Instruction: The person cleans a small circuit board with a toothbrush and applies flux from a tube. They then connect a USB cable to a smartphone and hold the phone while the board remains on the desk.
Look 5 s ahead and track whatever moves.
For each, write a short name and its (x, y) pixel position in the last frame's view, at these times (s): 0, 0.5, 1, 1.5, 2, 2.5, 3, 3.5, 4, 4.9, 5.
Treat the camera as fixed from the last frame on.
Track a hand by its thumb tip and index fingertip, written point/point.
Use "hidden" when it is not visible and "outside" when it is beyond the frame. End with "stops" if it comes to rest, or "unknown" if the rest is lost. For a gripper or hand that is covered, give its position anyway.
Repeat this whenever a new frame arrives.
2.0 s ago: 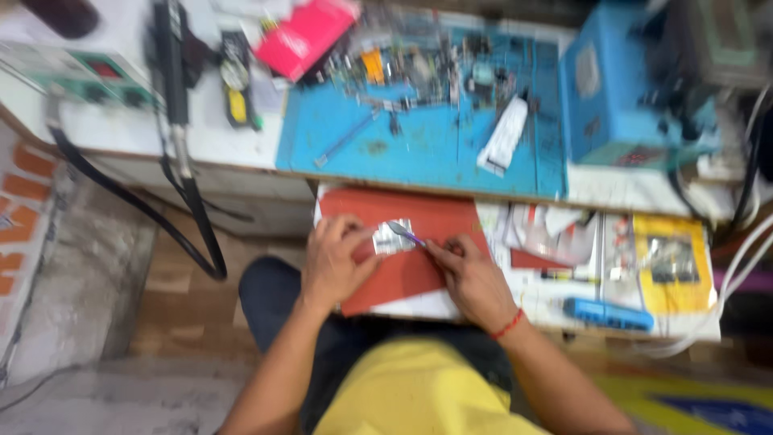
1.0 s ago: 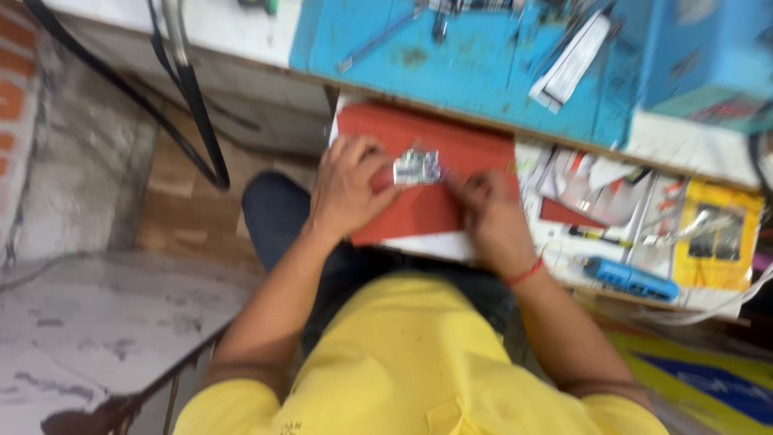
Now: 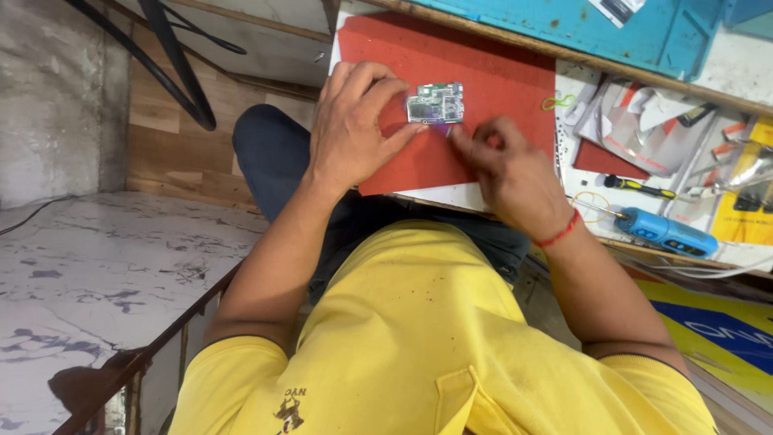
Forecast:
purple toothbrush: (449, 130) (461, 119) (480, 115) (480, 116) (462, 104) (447, 132) (443, 129) (442, 147) (443, 139) (444, 142) (467, 116)
small circuit board: (435, 105) (438, 101) (436, 101) (435, 99) (438, 105) (439, 107) (437, 104) (425, 123) (426, 113) stops
left hand: (421, 127)/(404, 86) (422, 127)/(406, 87) (421, 127)/(404, 101) (417, 124)/(406, 99) (419, 127)/(408, 85) (418, 130)/(408, 89) (413, 133)/(408, 96) (409, 133)/(399, 96) (409, 136)/(398, 105) stops
right hand: (491, 151)/(462, 121) (485, 148)/(461, 124) (498, 155)/(476, 123) (497, 157)/(480, 128) (489, 138)/(469, 114) (491, 150)/(459, 133) (481, 154)/(454, 132) (481, 164)/(456, 130) (472, 166)/(454, 138) (483, 162)/(462, 131) (487, 157)/(467, 130)

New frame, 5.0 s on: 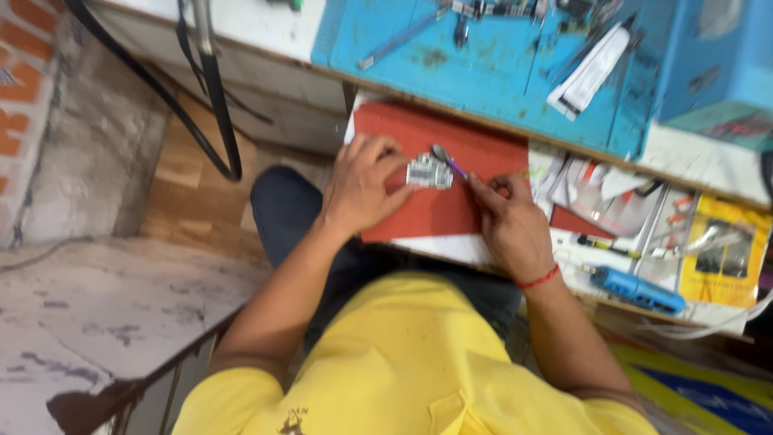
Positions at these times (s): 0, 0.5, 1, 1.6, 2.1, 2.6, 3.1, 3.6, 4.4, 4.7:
purple toothbrush: (464, 175) (454, 180) (452, 185) (456, 192) (442, 172) (459, 203) (460, 192) (451, 181) (447, 186) (448, 188)
small circuit board: (429, 173) (434, 166) (438, 167) (437, 167) (434, 157) (435, 169) (437, 171) (423, 168) stops
left hand: (417, 190)/(409, 162) (424, 186)/(414, 156) (425, 185)/(416, 153) (422, 185)/(418, 153) (421, 189)/(420, 144) (424, 186)/(414, 164) (425, 190)/(414, 166) (418, 189)/(403, 160) stops
right hand: (482, 211)/(464, 187) (476, 205)/(459, 183) (475, 202)/(457, 185) (484, 212)/(460, 187) (470, 207)/(451, 178) (491, 226)/(471, 195) (482, 216)/(468, 186) (469, 214)/(455, 184) (466, 212)/(454, 189) (465, 214)/(454, 192)

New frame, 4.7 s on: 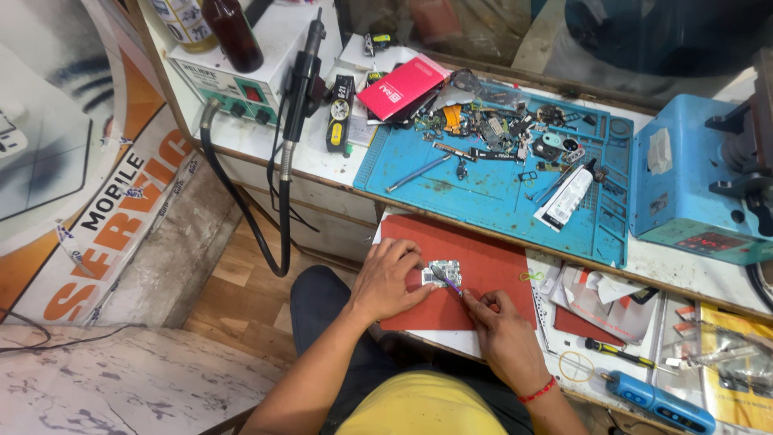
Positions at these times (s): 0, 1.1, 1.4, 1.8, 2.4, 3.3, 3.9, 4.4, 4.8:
purple toothbrush: (459, 291) (477, 273) (482, 283) (499, 273) stops
smartphone wrapped in rubber bands: hidden (495, 190) (469, 220) (414, 253) (412, 255) (411, 257) (424, 241) (410, 232) (396, 206)
left hand: (432, 289)/(419, 268) (486, 215)/(501, 183) (440, 227)/(462, 213) (402, 263)/(412, 250) (374, 294)/(383, 253) (378, 225)/(430, 237) (384, 209)/(431, 202) (368, 186)/(430, 200) (344, 182)/(405, 177)
right hand: (474, 316)/(464, 295) (484, 292)/(484, 277) (482, 299)/(485, 282) (485, 256)/(448, 236) (446, 290)/(441, 250) unknown

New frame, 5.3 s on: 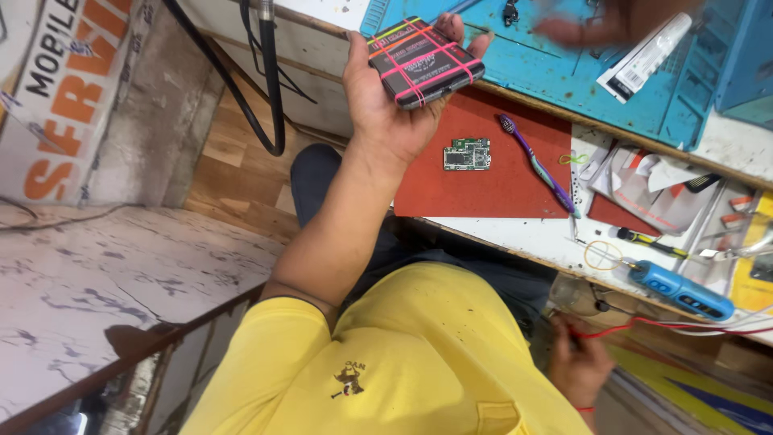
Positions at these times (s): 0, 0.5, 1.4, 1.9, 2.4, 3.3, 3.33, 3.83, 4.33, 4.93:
smartphone wrapped in rubber bands: (423, 62) (414, 76) (396, 78) (386, 76) (359, 77) (391, 97) (392, 97) (394, 116) (399, 117) (347, 70)
red USB cable: (634, 323) (604, 165) (586, 140) (581, 137) (580, 147) (599, 146) (600, 145) (621, 163) (629, 162) (588, 152)
left hand: (351, 34)/(446, 17) (338, 51)/(423, 32) (313, 60)/(386, 27) (302, 63)/(370, 22) (290, 68)/(356, 22) (334, 89)/(392, 44) (337, 90)/(394, 47) (345, 100)/(385, 61) (353, 99)/(391, 65) (282, 68)/(330, 23)
right hand: (558, 327)/(563, 319) (484, 155)/(510, 151) (466, 127)/(481, 121) (458, 141)/(473, 125) (437, 253)/(438, 238) (437, 155)/(431, 109) (437, 135)/(427, 82) (410, 92)/(387, 38) (416, 95)/(393, 47) (442, 159)/(442, 131)

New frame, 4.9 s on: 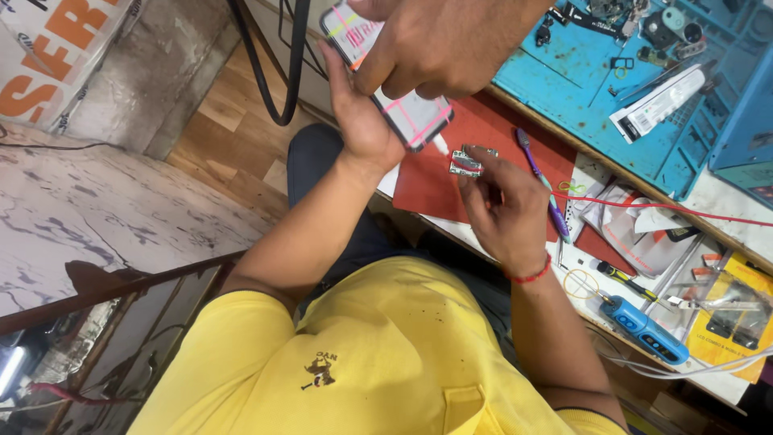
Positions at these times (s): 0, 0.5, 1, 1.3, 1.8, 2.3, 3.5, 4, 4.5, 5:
smartphone wrapped in rubber bands: (386, 75) (359, 98) (325, 56) (348, 66) (404, 107) (343, 91) (494, 178) (489, 178) (485, 173) (482, 168)
red USB cable: (604, 203) (607, 194) (644, 194) (617, 188) (593, 232) (655, 163) (747, 209) (736, 205) (723, 201) (755, 192)
left hand: (322, 59)/(380, 25) (293, 81)/(359, 41) (233, 57)/(336, 16) (251, 55)/outside (326, 72)/(429, 51) (357, 166)/(268, 31) (544, 233)/(430, 153) (556, 236)/(437, 142) (547, 232)/(425, 143) (549, 206)/(418, 100)
right hand: (463, 181)/(469, 155) (426, 137)/(478, 50) (473, 34)/outside (439, 156)/(476, 82) (436, 208)/(446, 202) (436, 125)/(444, 95) (532, 208)/(474, 137) (536, 206)/(475, 130) (542, 203)/(475, 126) (594, 236)/(590, 80)

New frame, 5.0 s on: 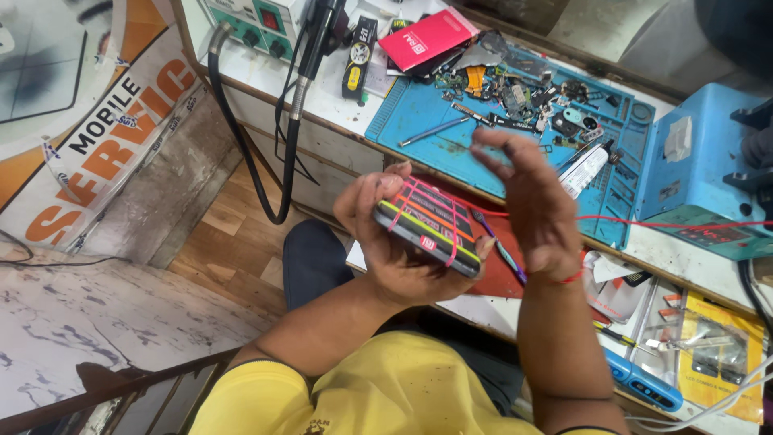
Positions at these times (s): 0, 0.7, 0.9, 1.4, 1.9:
smartphone wrapped in rubber bands: (429, 224) (381, 173) (381, 185) (405, 197) (406, 197)
red USB cable: (616, 220) (463, 278) (533, 319) (523, 276) (518, 269)
left hand: (489, 248)/(372, 179) (347, 153)/(379, 114) (338, 156)/(386, 149) (364, 175)/(404, 180) (361, 167)/(426, 171)
right hand: (521, 266)/(497, 153) (480, 219)/(456, 187) (438, 259)/(426, 241) (439, 249)/(437, 227) (431, 248)/(435, 230)

